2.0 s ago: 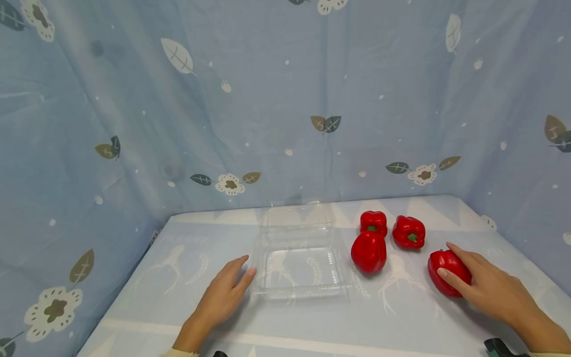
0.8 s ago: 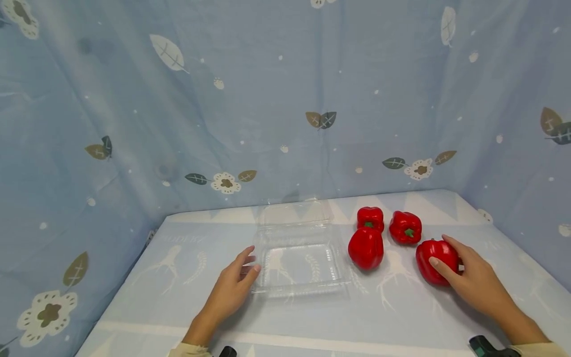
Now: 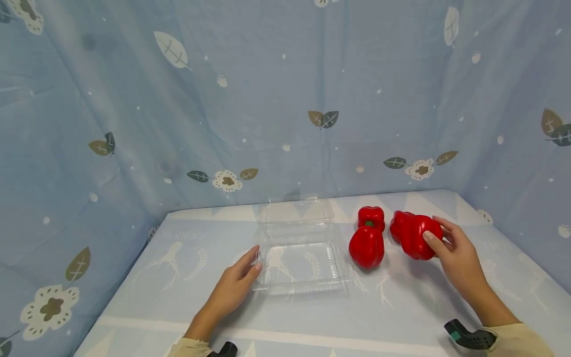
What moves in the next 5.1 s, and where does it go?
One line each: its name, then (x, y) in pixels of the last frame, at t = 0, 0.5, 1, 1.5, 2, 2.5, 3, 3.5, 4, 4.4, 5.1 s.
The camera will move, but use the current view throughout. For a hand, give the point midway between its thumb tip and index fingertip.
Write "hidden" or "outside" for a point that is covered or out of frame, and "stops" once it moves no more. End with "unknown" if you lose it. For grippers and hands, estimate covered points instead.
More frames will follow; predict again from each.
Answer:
red bell pepper: (421, 237) (403, 216) (388, 211) (370, 214) (356, 221) (351, 224) (344, 227) (333, 228) (329, 225) (323, 225) (318, 232)
right hand: (429, 226) (411, 205) (396, 204) (379, 208) (364, 215) (358, 213) (348, 220) (336, 222) (329, 217) (323, 218) (318, 225)

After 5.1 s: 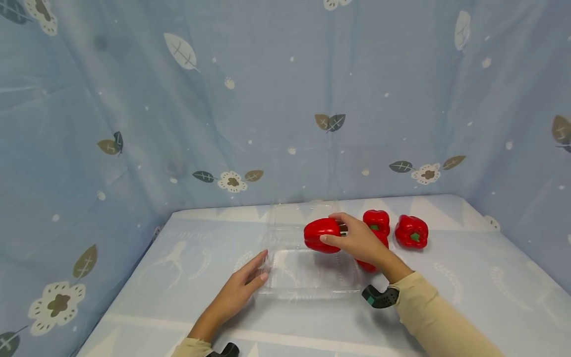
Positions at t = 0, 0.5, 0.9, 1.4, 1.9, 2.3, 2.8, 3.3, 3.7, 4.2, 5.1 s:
red bell pepper: (323, 235) (322, 241) (322, 244) (323, 248) stops
right hand: (323, 228) (321, 235) (320, 240) (320, 246) (321, 247) (323, 251) (324, 251) (333, 233) (353, 228) (376, 218) (378, 234)

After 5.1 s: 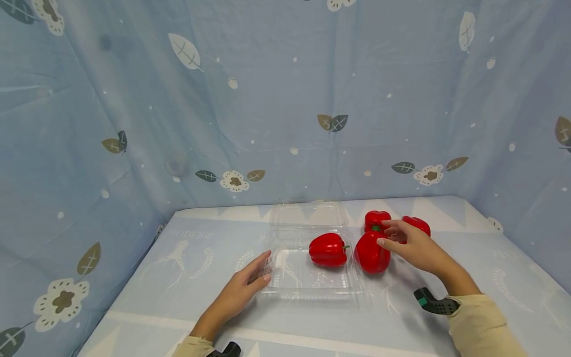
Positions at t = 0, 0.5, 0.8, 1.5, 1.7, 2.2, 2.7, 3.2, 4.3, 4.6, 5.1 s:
red bell pepper: (372, 253) (372, 253) (372, 253) (372, 249) (374, 248) (375, 248) (378, 243) (380, 235) (374, 222) (367, 213) (358, 209)
right hand: (380, 235) (379, 242) (379, 243) (376, 248) (377, 246) (380, 245) (383, 241) (387, 231) (378, 218) (373, 210) (362, 204)

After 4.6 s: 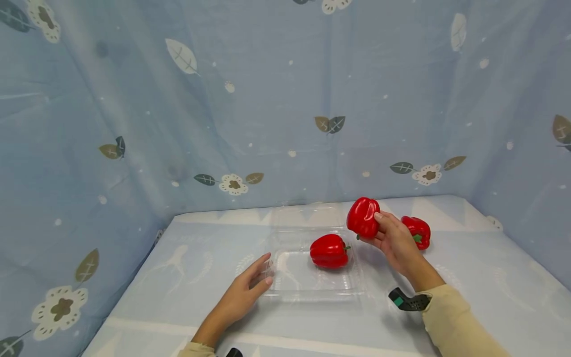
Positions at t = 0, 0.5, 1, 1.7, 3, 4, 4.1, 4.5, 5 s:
red bell pepper: (364, 218) (356, 214) (348, 211) (334, 213) (316, 221) (304, 229) (304, 230) (296, 234) (292, 240)
right hand: (372, 211) (362, 205) (356, 202) (340, 205) (319, 211) (307, 220) (305, 221) (295, 229) (289, 237)

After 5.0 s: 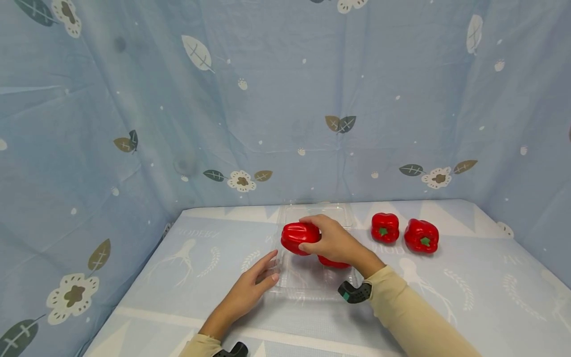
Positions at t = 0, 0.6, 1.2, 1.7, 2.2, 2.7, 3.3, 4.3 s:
red bell pepper: (301, 238) (299, 245) (296, 248) stops
right hand: (297, 235) (294, 242) (289, 247) (288, 249) (293, 248) (294, 247) (314, 234) (394, 207)

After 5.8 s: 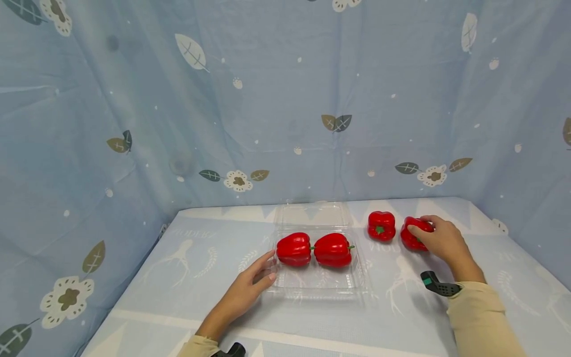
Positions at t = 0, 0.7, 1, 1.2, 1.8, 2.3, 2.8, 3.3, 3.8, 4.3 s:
red bell pepper: (416, 234) (418, 231) (420, 227) (417, 221) (404, 216) (388, 221) (376, 227) (363, 232) (356, 236) (349, 245)
right hand: (415, 225) (417, 223) (421, 217) (420, 210) (408, 204) (392, 208) (378, 214) (365, 222) (358, 220) (348, 234)

